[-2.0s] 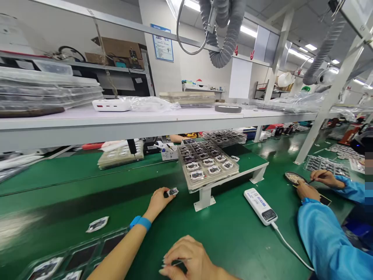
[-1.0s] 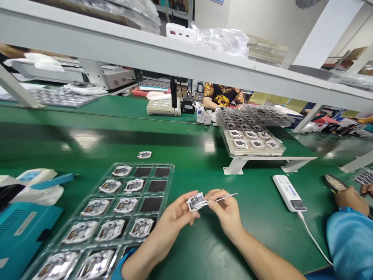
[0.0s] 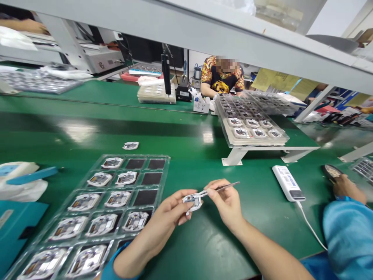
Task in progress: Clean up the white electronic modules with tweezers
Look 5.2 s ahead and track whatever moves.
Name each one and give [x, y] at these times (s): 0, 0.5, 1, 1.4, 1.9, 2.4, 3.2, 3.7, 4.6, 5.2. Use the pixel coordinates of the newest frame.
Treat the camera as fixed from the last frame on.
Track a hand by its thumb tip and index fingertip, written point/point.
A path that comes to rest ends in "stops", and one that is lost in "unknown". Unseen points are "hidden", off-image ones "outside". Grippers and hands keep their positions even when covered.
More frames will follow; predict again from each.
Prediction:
metal tweezers: [218, 189] [219, 188] [218, 189] [219, 189] [219, 190] [219, 192] [217, 192] [219, 200] [215, 191] [214, 191]
left hand: [198, 200]/[198, 194] [198, 198]/[196, 196] [201, 204]/[197, 196] [201, 206]/[198, 197] [198, 206]/[197, 197] [197, 198]/[196, 196] [194, 195]/[198, 196] [192, 193]/[198, 197] [196, 200]/[199, 197] [197, 203]/[200, 198]
right hand: [209, 189]/[210, 190] [211, 188]/[211, 189] [206, 190]/[208, 192] [207, 189]/[210, 190] [206, 192]/[208, 193] [205, 194]/[206, 195] [206, 193]/[207, 193] [201, 203]/[202, 204] [204, 192]/[206, 193] [204, 192]/[207, 193]

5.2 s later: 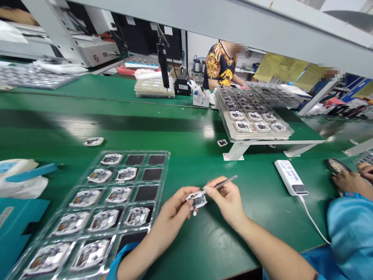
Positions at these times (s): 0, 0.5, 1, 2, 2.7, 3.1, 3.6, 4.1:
white electronic module: [198, 200] [197, 202] [197, 201] [196, 201] [196, 197] [194, 203] stops
metal tweezers: [216, 187] [217, 186] [216, 185] [218, 187] [220, 185] [217, 188] [220, 203] [219, 191]
left hand: [198, 199]/[200, 194] [197, 201]/[201, 195] [196, 203]/[201, 195] [197, 197]/[201, 194] [196, 190]/[198, 187] [196, 190]/[199, 196] [197, 191]/[195, 199] [199, 193]/[198, 202]
right hand: [205, 187]/[208, 188] [206, 187]/[209, 188] [207, 186]/[209, 187] [205, 189]/[208, 190] [210, 185]/[212, 185] [207, 189]/[209, 189] [202, 205]/[203, 208] [205, 193]/[206, 195]

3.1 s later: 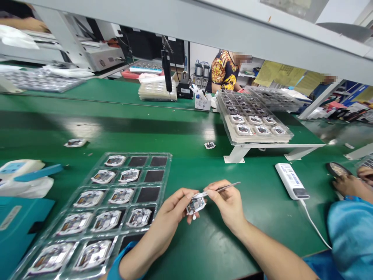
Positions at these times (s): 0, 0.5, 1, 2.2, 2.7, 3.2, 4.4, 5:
white electronic module: [196, 205] [193, 207] [195, 207] [194, 207] [194, 208] [195, 205] [196, 201] [191, 190]
metal tweezers: [218, 190] [221, 205] [220, 193] [218, 191] [218, 193] [216, 192] [224, 192] [226, 192]
left hand: [198, 192]/[201, 198] [198, 193]/[197, 201] [200, 194]/[200, 203] [201, 193]/[198, 202] [201, 193]/[198, 202] [199, 197]/[200, 199] [206, 212]/[203, 196] [200, 193]/[194, 185]
right hand: [208, 191]/[210, 191] [204, 207]/[204, 209] [206, 195]/[207, 196] [207, 196]/[209, 195] [206, 195]/[208, 196] [209, 193]/[210, 193] [209, 193]/[209, 195] [214, 192]/[214, 191]

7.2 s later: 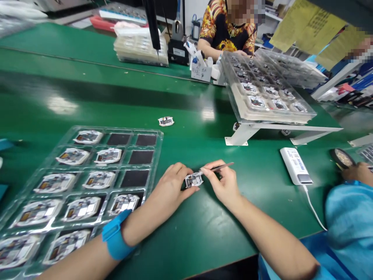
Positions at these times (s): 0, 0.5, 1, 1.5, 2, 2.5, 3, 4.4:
white electronic module: [194, 180] [189, 178] [189, 177] [189, 177] [188, 179] [192, 178] [196, 178] [138, 105]
white electronic module: [166, 121] [166, 121] [166, 121] [166, 121] [166, 121] [166, 121] [166, 121] [158, 144]
metal tweezers: [216, 168] [215, 168] [215, 168] [215, 168] [213, 173] [215, 174] [226, 168] [235, 171]
left hand: [195, 184]/[194, 179] [196, 183]/[194, 180] [196, 183]/[193, 179] [195, 182]/[194, 179] [195, 182]/[193, 179] [195, 183]/[192, 179] [197, 184]/[195, 179] [171, 147]/[162, 139]
right hand: [204, 170]/[203, 171] [202, 170]/[201, 171] [202, 170]/[201, 170] [201, 169]/[201, 170] [199, 173]/[199, 176] [201, 174]/[201, 175] [213, 166]/[213, 166] [223, 169]/[222, 168]

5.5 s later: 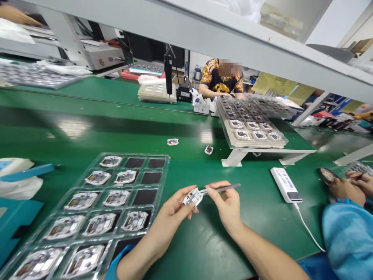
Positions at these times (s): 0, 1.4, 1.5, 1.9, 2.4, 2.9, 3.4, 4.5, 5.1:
metal tweezers: [220, 189] [219, 190] [218, 192] [217, 196] [218, 190] [220, 189] [220, 189] [220, 191] [220, 198]
left hand: [198, 202]/[197, 188] [195, 197]/[197, 196] [197, 198]/[198, 197] [198, 197]/[199, 196] [201, 204]/[198, 196] [199, 206]/[199, 196] [199, 207]/[199, 196] [200, 202]/[199, 195] [198, 197]/[196, 197]
right hand: [208, 189]/[210, 188] [208, 191]/[210, 191] [207, 194]/[210, 193] [205, 199]/[208, 198] [206, 192]/[209, 192] [207, 190]/[210, 191] [207, 190]/[211, 191] [207, 192]/[210, 194] [205, 199]/[206, 201]

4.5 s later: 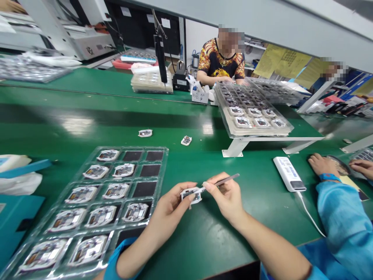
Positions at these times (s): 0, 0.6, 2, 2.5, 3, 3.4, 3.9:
left hand: [198, 194]/[198, 187] [195, 189]/[195, 188] [192, 188]/[198, 189] [194, 192]/[199, 189] [196, 198]/[200, 189] [196, 200]/[200, 191] [194, 201]/[201, 194]
right hand: [205, 184]/[208, 185] [202, 191]/[204, 193] [200, 189]/[203, 190] [203, 184]/[205, 184] [203, 184]/[206, 184] [203, 183]/[206, 184] [202, 187]/[205, 187]

